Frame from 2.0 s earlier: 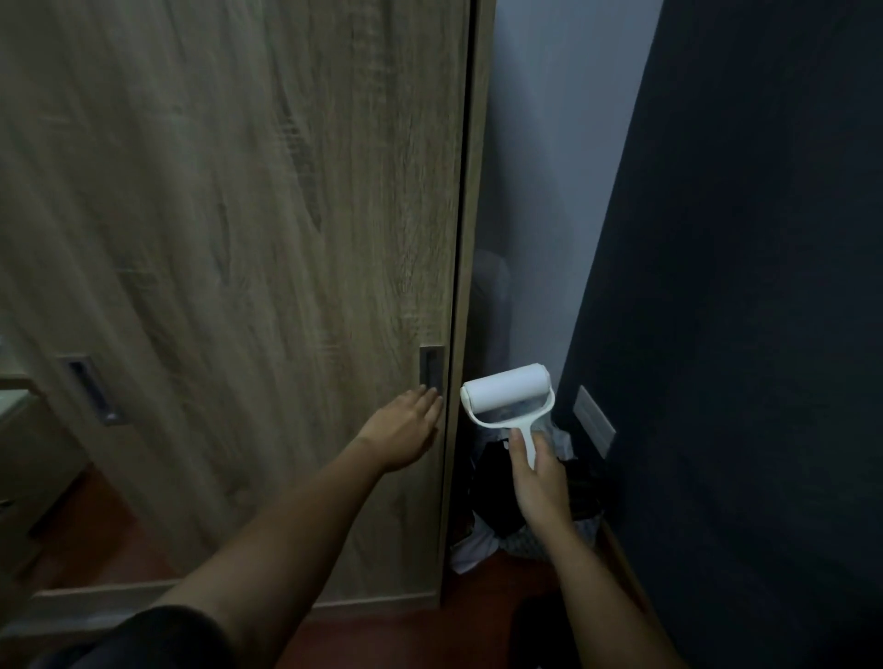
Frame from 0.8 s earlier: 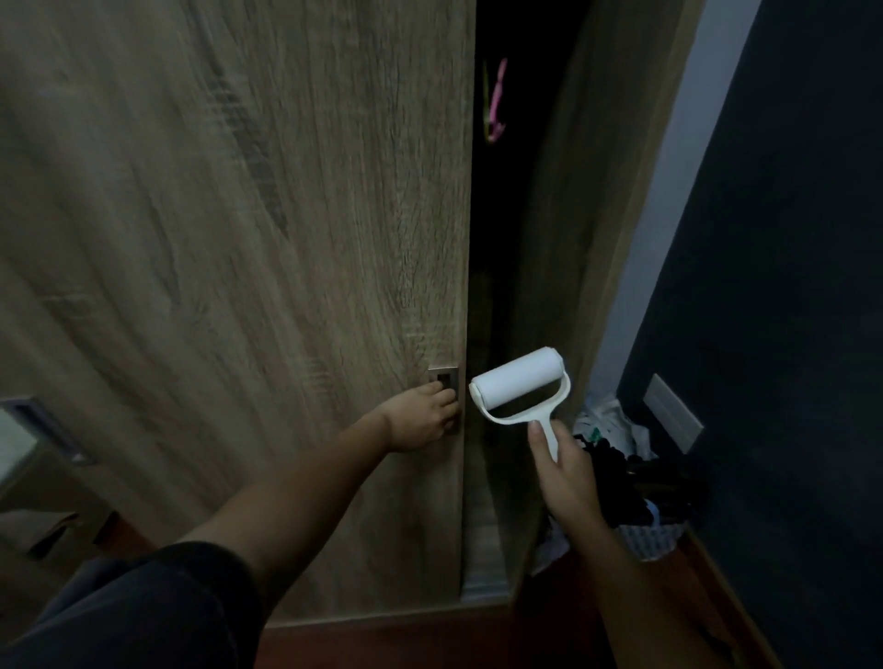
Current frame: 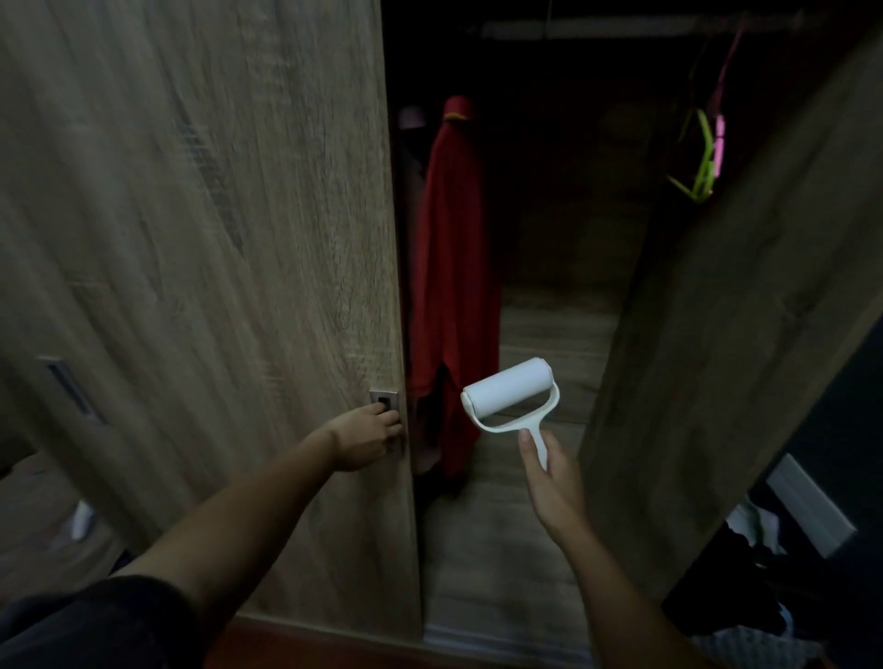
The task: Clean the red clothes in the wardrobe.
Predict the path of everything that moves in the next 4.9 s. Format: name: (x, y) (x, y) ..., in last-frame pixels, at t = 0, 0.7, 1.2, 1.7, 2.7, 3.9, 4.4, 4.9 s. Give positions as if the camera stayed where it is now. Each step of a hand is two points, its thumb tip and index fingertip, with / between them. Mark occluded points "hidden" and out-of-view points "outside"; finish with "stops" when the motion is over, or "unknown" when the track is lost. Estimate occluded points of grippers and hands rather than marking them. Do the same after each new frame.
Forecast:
white lint roller: (512, 397) (458, 371) (490, 336) (526, 273) (424, 358) (453, 197) (421, 287) (420, 315)
wooden sliding wardrobe door: (228, 317) (136, 305) (138, 255) stops
red polo shirt: (453, 290) (453, 290) (453, 290) (441, 289) (422, 275) (414, 269) (416, 266) (407, 263)
left hand: (382, 442)/(385, 434) (317, 431)/(319, 425) (380, 330)/(369, 338) (389, 215)/(388, 225) (342, 189)/(335, 214) (340, 185)/(332, 219) (345, 196)/(335, 231) (321, 184)/(322, 210)
right hand: (519, 431)/(516, 453) (469, 401)/(465, 423) (500, 366)/(492, 390) (537, 301)/(531, 321) (443, 369)/(445, 385) (471, 217)/(455, 233) (442, 285)/(431, 302) (439, 318)/(430, 335)

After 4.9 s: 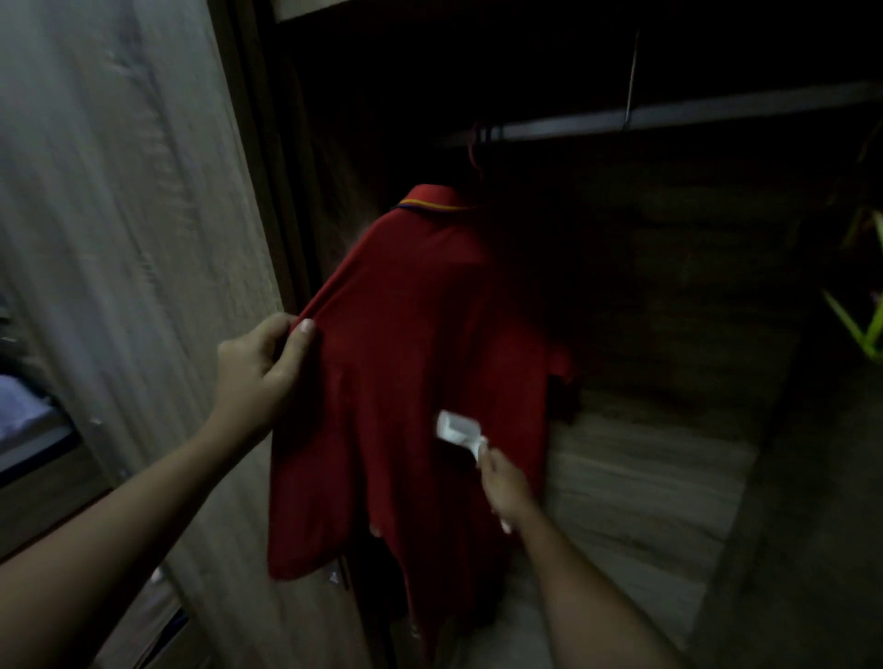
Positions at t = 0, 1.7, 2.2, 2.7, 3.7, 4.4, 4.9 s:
white lint roller: (462, 435) (397, 514) (408, 449) (417, 395) (465, 329) (444, 441) (394, 420)
red polo shirt: (428, 393) (384, 405) (383, 400) (382, 395) (387, 392) stops
left hand: (309, 319)/(315, 343) (255, 263)/(227, 290) unknown
right hand: (482, 442)/(473, 458) (418, 524)/(426, 535) unknown

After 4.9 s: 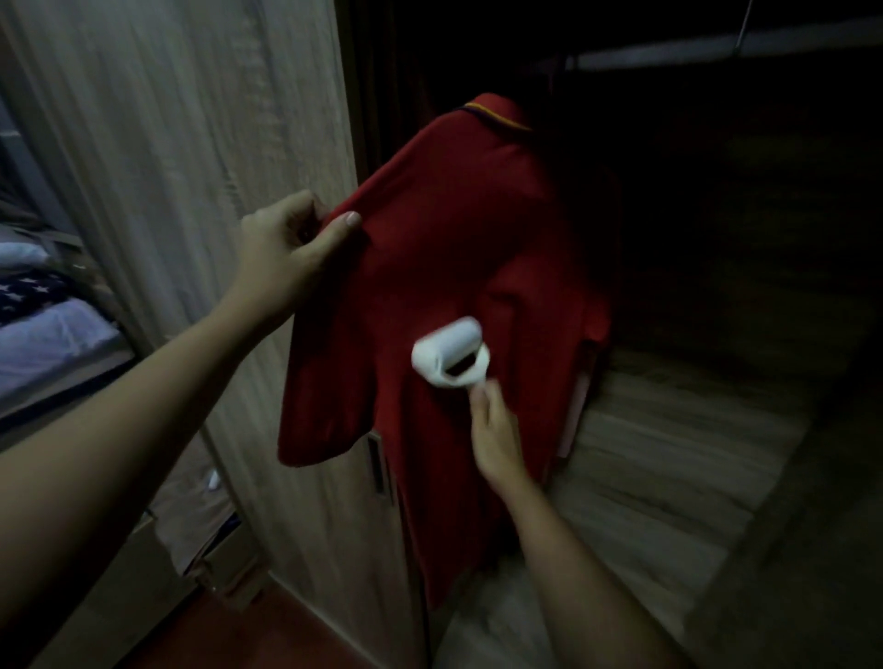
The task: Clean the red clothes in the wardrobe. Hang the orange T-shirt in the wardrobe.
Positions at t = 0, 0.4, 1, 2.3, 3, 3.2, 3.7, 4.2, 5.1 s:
white lint roller: (451, 355) (492, 496) (598, 472) hidden hidden hidden hidden hidden hidden
red polo shirt: (462, 317) (496, 336) (532, 351) hidden hidden hidden hidden hidden (527, 343)
left hand: (355, 211)/(329, 241) (409, 275)/(388, 282) (473, 336)/(459, 326) unknown
right hand: (477, 404)/(472, 397) (519, 522)/(506, 522) (623, 521)/(616, 539) unknown

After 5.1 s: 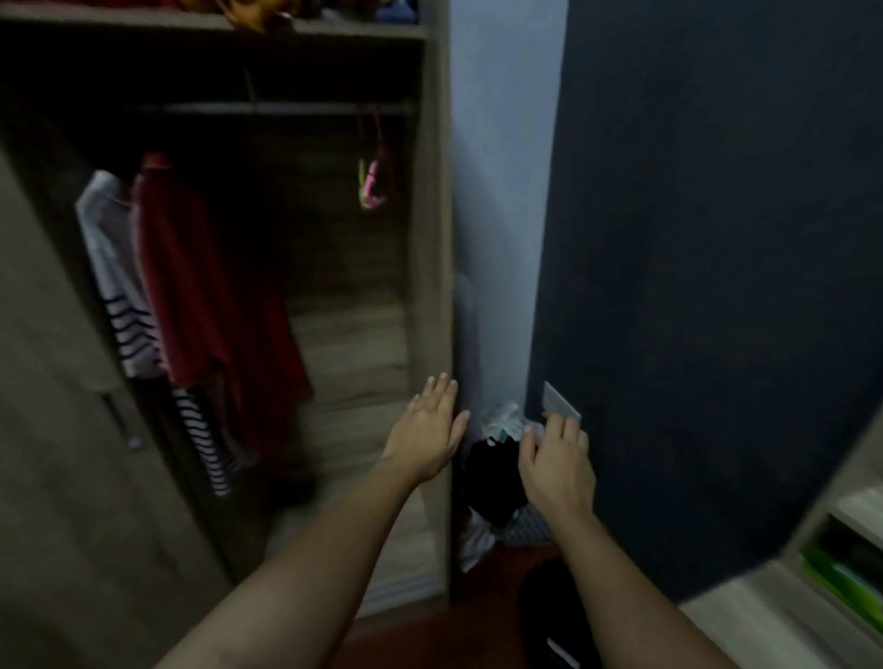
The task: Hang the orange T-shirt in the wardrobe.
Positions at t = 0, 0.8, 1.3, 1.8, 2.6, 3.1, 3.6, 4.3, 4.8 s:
orange T-shirt: (255, 12) (255, 12) (255, 12) outside outside outside (262, 71) (319, 196) (311, 222)
left hand: (465, 409)/(450, 375) (241, 180)/(222, 145) (164, 29)/outside outside outside outside outside (242, 66)/(248, 78) (222, 126)/(251, 98)
right hand: (530, 427)/(546, 418) (292, 170)/(308, 159) (208, 16)/outside outside outside outside outside (325, 110)/(322, 125) (320, 99)/(319, 106)

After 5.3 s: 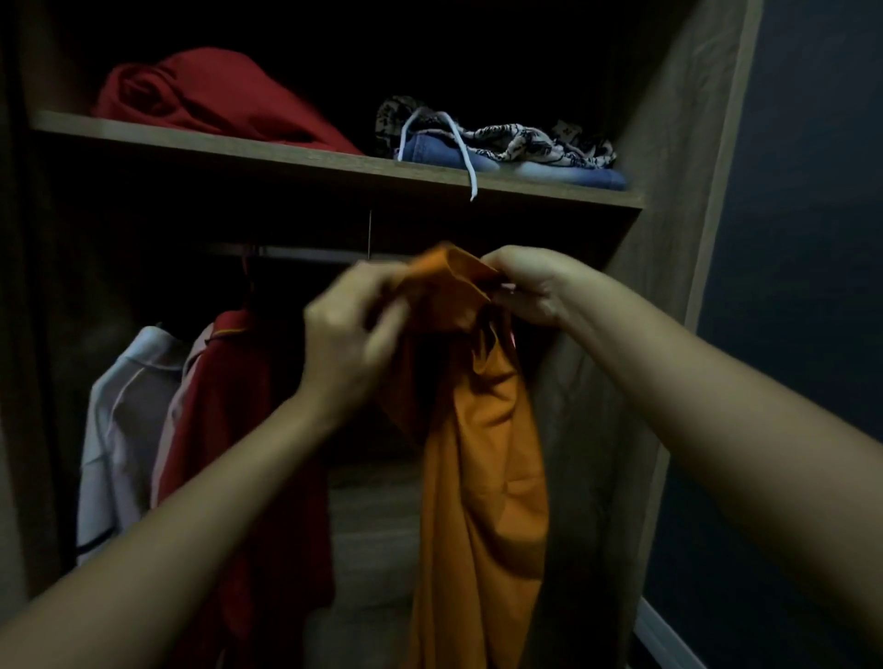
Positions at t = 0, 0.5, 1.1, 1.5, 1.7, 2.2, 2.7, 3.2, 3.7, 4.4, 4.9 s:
orange T-shirt: (476, 462) (383, 477) (366, 557) (391, 597) (434, 598) (546, 552) (532, 531) (469, 569) (436, 542) (400, 567) (441, 582)
green plastic hanger: (500, 353) (500, 353) (500, 353) (500, 353) (500, 353) (500, 353) (503, 343) (395, 406) (276, 413) (312, 407) (399, 396)
left hand: (404, 282)/(405, 262) (347, 254)/(354, 253) (297, 325)/(298, 332) (319, 404)/(308, 420) (377, 417)/(377, 425) (501, 324)/(480, 334) (491, 320)/(487, 327) (374, 385)/(363, 384) (246, 406)/(259, 405) (313, 425)/(308, 391) (269, 543)/(274, 546)
right hand: (468, 278)/(461, 280) (474, 398)/(471, 377) (506, 408)/(468, 391) (521, 420)/(483, 420) (516, 418)/(481, 406) (536, 409)/(493, 390) (540, 406)/(495, 384) (476, 417)/(452, 400) (450, 394)/(446, 371) (350, 337)/(379, 346) (437, 326)/(456, 338)

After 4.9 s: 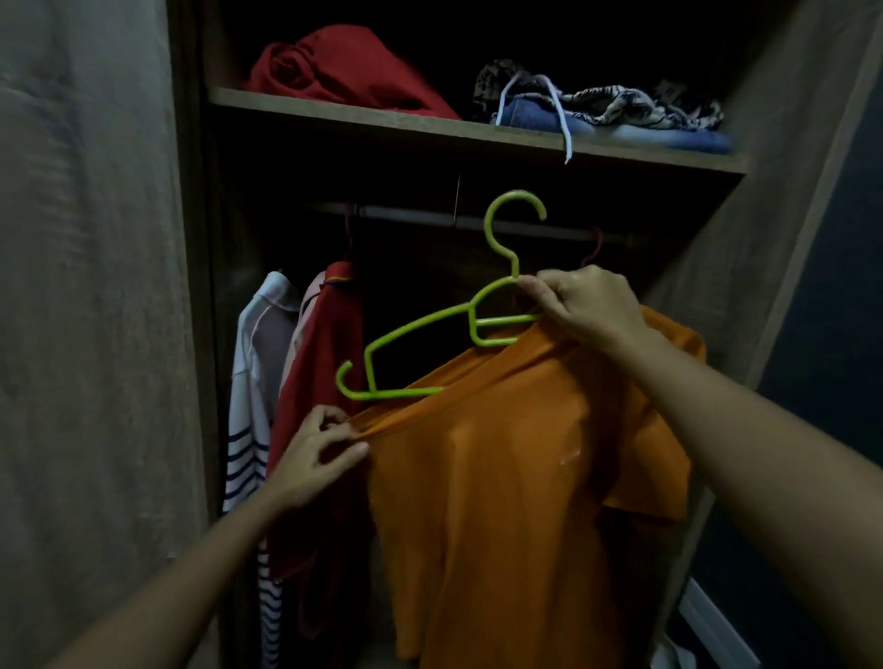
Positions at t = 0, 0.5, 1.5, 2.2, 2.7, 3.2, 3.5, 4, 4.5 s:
orange T-shirt: (510, 497) (498, 529) (390, 505) (395, 467) (432, 441) (493, 406) (517, 387) (502, 378) (501, 360)
green plastic hanger: (504, 324) (493, 372) (396, 330) (385, 312) (467, 312) (493, 283) (505, 257) (487, 267) (492, 261)
left hand: (371, 449)/(372, 455) (407, 400)/(410, 391) (342, 329)/(348, 321) (324, 315)/(335, 311) (390, 325)/(382, 335) (482, 305)/(472, 319) (518, 302)/(519, 306) (515, 315)/(515, 315) (466, 166)/(456, 143)
right hand: (523, 282)/(536, 296) (504, 337)/(524, 356) (561, 364)/(559, 382) (534, 317)/(522, 332) (539, 303)/(526, 313) (480, 268)/(476, 283) (496, 259)/(499, 261) (483, 275)/(474, 281) (483, 214)/(488, 226)

